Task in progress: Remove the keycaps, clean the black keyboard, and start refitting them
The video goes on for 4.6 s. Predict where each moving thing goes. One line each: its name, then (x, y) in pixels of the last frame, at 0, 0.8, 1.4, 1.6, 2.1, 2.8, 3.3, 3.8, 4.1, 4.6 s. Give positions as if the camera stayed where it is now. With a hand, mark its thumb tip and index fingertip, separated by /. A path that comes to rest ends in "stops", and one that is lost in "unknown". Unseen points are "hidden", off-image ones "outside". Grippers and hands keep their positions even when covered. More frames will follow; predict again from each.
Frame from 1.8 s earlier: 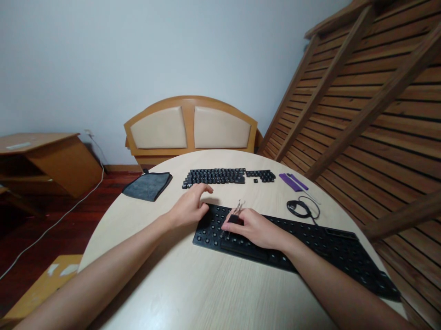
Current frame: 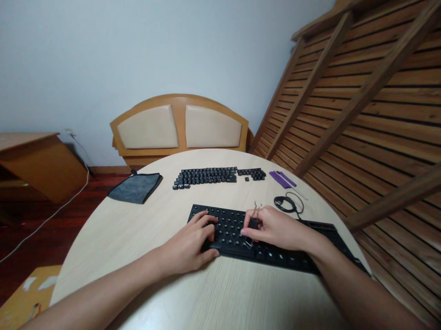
black keyboard: (269, 238) (269, 238) (269, 238) (269, 238) (262, 241) (258, 241) stops
black spacebar keycap: (234, 250) (234, 250) (234, 250) (234, 250) (234, 250) (227, 247) (211, 199) (204, 183) (206, 186) (206, 187)
left hand: (217, 254)/(213, 247) (218, 252)/(212, 247) (217, 253)/(212, 248) (221, 254)/(213, 246) (221, 254)/(215, 240) (222, 250)/(222, 245) (204, 205)/(204, 206) (199, 184)/(202, 181) (201, 187)/(204, 184) (197, 190)/(199, 183)
right hand: (239, 234)/(246, 234) (248, 234)/(252, 232) (244, 237)/(251, 236) (240, 236)/(252, 236) (239, 226)/(247, 240) (239, 221)/(244, 235) (240, 217)/(246, 227) (237, 222)/(245, 232) stops

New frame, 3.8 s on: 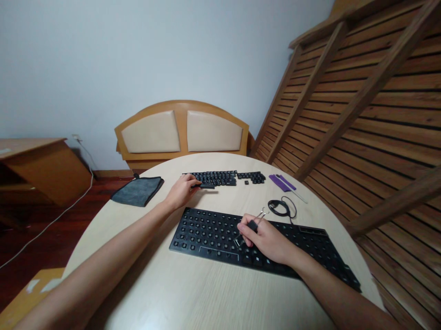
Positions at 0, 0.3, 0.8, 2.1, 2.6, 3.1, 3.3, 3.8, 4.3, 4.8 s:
wire keycap puller: (251, 227) (251, 227) (252, 228) (252, 227) (251, 228) (252, 228) (252, 228) (251, 228) (250, 196) (222, 196)
black spacebar keycap: (204, 186) (206, 189) (205, 190) (210, 195) (208, 199) (209, 199) (209, 198) (210, 195) stops
left hand: (199, 188)/(202, 185) (202, 190)/(204, 188) (198, 193)/(199, 186) (203, 195)/(205, 194) (202, 194)/(204, 194) (202, 199)/(204, 197) (203, 197)/(204, 197) (204, 196)/(206, 197) (203, 195)/(208, 195) (205, 193)/(210, 193)
right hand: (235, 225)/(244, 235) (235, 225)/(243, 235) (234, 226)/(243, 236) (234, 226)/(243, 236) (235, 227)/(244, 236) (235, 226)/(244, 235) (234, 226)/(243, 236) (234, 226)/(243, 236) (238, 193)/(238, 206) (220, 196)/(217, 193)

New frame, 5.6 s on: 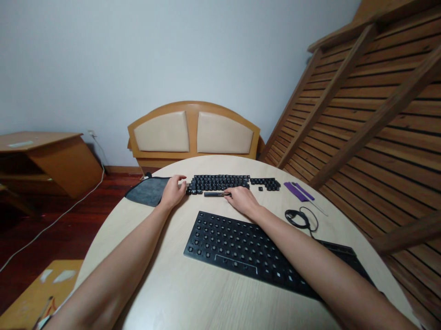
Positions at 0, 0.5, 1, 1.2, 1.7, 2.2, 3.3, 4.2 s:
black keyboard: (274, 251) (274, 251) (274, 251) (274, 251) (272, 253) (250, 244) stops
wire keycap puller: hidden hidden hidden (243, 187) (278, 209) (259, 235) (256, 233) (251, 235)
left hand: (185, 182)/(186, 179) (185, 182)/(186, 179) (185, 182)/(187, 179) (199, 182)/(201, 182) (247, 288)/(252, 233) (233, 277)/(240, 227) (244, 270)/(239, 260) (244, 268)/(240, 259)
right hand: (226, 196)/(224, 193) (224, 195)/(223, 192) (225, 193)/(224, 189) (238, 185)/(237, 191) (266, 199)/(260, 210) (245, 236)/(248, 241) (243, 234)/(244, 231) (241, 231)/(242, 243)

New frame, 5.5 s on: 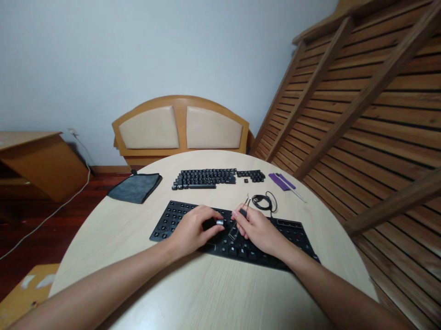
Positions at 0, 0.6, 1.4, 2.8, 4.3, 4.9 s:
wire keycap puller: (240, 215) (246, 211) (246, 212) (215, 217) (209, 230) (208, 230)
small black keycap: (220, 223) (219, 185) stops
left hand: (222, 226)/(223, 222) (221, 186)/(223, 185) (219, 187)/(220, 185) (217, 215)/(213, 216) (220, 235)/(212, 235) (218, 230)/(213, 249)
right hand: (231, 212)/(234, 222) (237, 207)/(239, 218) (237, 208)/(238, 218) (241, 267)/(227, 217) (226, 266)/(220, 231) (222, 262)/(224, 248)

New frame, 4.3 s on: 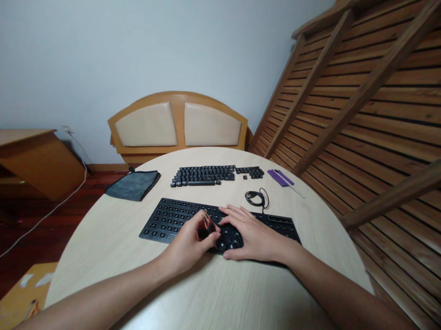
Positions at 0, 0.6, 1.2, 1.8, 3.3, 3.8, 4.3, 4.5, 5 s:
wire keycap puller: (209, 226) (208, 227) (205, 225) (201, 218) (206, 218) (209, 221) (210, 227) stops
small black keycap: hidden hidden (220, 246) (224, 235) (224, 181) stops
left hand: (219, 231)/(211, 231) (217, 226)/(213, 245) (216, 226)/(212, 245) (211, 217)/(210, 230) (213, 216)/(217, 220) (217, 220)/(214, 238) (217, 227)/(211, 249) (215, 227)/(214, 240) (214, 229)/(216, 231)
right hand: (226, 261)/(219, 227) (222, 257)/(223, 243) (224, 252)/(223, 249) (224, 242)/(222, 234) (226, 184)/(226, 180) (242, 260)/(227, 216) (235, 264)/(222, 225) (230, 264)/(220, 230) (225, 258)/(223, 242)

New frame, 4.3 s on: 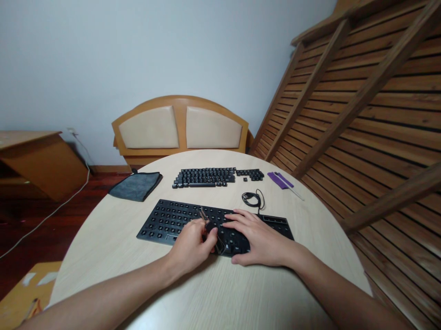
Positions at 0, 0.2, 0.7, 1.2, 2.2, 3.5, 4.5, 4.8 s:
small black keycap: hidden hidden hidden (219, 249) (236, 194) (231, 183) stops
left hand: (217, 227)/(212, 249) (216, 228)/(214, 241) (215, 229)/(216, 231) (219, 237)/(220, 239) (219, 225)/(222, 229) (220, 226)/(224, 232) (221, 227)/(223, 232) (216, 232)/(218, 232)
right hand: (234, 264)/(222, 226) (230, 264)/(221, 230) (225, 258)/(223, 242) (224, 256)/(225, 246) (236, 200)/(237, 198) (232, 185)/(232, 182) (242, 267)/(227, 221) (230, 267)/(221, 226)

